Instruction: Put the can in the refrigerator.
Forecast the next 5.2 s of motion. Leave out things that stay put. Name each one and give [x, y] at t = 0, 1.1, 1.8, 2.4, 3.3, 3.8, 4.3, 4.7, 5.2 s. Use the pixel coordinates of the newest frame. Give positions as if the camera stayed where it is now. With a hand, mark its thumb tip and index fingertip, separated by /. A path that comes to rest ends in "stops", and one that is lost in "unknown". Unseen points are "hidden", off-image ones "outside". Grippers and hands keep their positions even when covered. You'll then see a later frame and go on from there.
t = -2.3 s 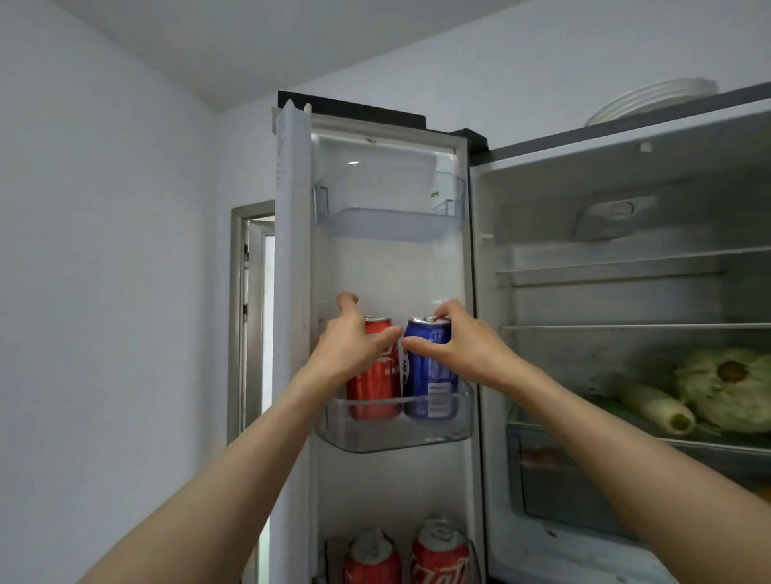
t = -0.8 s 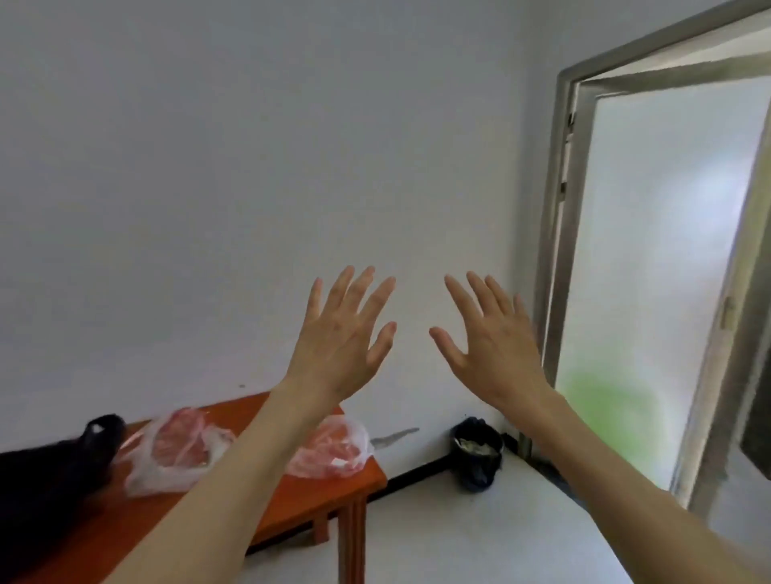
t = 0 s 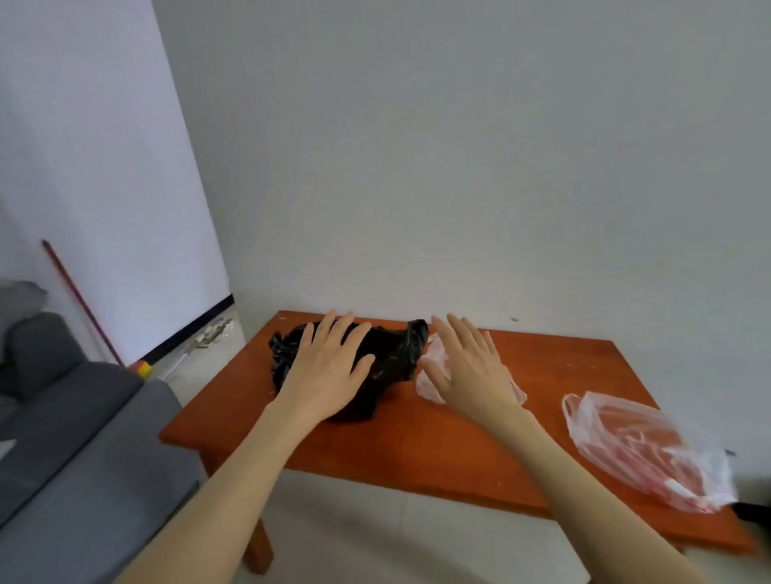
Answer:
red cola can: hidden [322, 340] [327, 349] [328, 352] [448, 277] outside hidden hidden hidden
black plastic bag: [352, 364] [352, 364] [357, 382] [359, 375] [324, 311] hidden hidden hidden hidden
left hand: [371, 350]/[365, 316] [322, 334]/[331, 320] [327, 359]/[326, 343] [320, 360]/[325, 342] [442, 295]/[455, 264] outside unknown
right hand: [421, 353]/[433, 311] [343, 345]/[340, 320] [335, 343]/[339, 353] [321, 347]/[335, 349] [457, 295]/[496, 271] unknown

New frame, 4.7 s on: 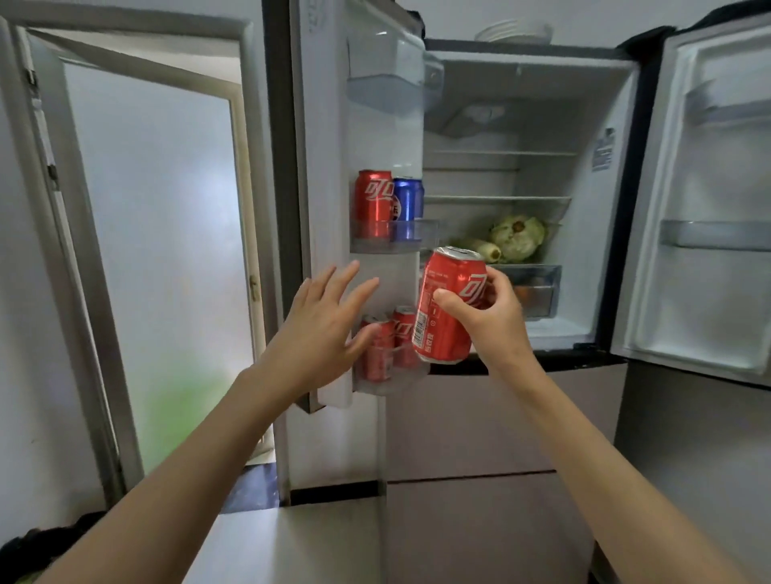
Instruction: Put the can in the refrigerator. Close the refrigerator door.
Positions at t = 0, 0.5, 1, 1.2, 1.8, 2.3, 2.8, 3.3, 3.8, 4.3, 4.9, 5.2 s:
red cola can: [449, 305] [520, 133] outside [443, 28] [438, 50] [449, 51] [462, 52] [468, 63] [468, 63] hidden hidden hidden
left refrigerator door with torn white paper: [355, 199] [355, 199] [355, 199] [355, 199] [355, 199] [355, 199] [355, 199] [352, 198] [361, 206] [448, 192] [456, 206] [443, 209]
left hand: [382, 322]/[378, 267] [433, 154]/[432, 103] [401, 77]/[401, 17] [402, 78]/[397, 15] [399, 79]/[392, 21] [399, 81]/[394, 23] [383, 93]/[378, 30] [342, 167]/[318, 123] [375, 187]/[357, 138] [461, 197]/[440, 143] [512, 225]/[507, 188] [487, 255]/[483, 218]
right hand: [434, 289]/[465, 261] [474, 138]/[496, 105] [431, 5]/outside [401, 35]/outside [395, 47]/[380, 19] [399, 39]/[385, 21] [405, 65]/[401, 30] [362, 201]/[354, 195] [407, 219]/[406, 228] [516, 217]/[507, 234] [516, 244]/[538, 210] [522, 244]/[533, 225]

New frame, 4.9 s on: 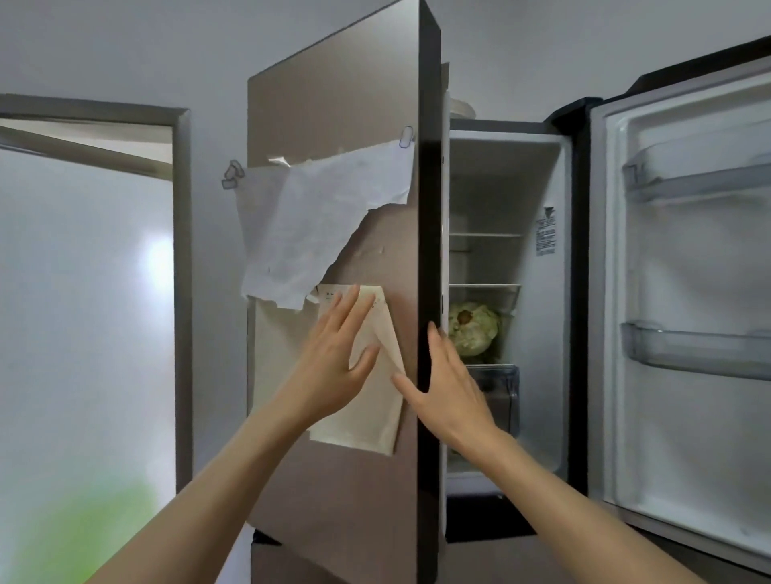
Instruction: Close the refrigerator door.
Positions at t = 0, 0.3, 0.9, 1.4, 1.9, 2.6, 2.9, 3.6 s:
right refrigerator door with blue label: [684, 307] [684, 307] [684, 307] [684, 307] [684, 307] [687, 309] [621, 305] [541, 301]
left hand: [381, 339]/[373, 285] [377, 371]/[371, 319] [385, 387]/[378, 330] [412, 374]/[420, 345] [723, 370]/[725, 311] [694, 370]/[624, 328] [543, 359]/[516, 315] [365, 363]/[361, 325]
right hand: [391, 367]/[430, 313] [426, 357]/[445, 328] [430, 351]/[444, 337] [484, 363]/[488, 343] outside outside/[746, 319] [646, 355]/[650, 301] [465, 341]/[470, 310]

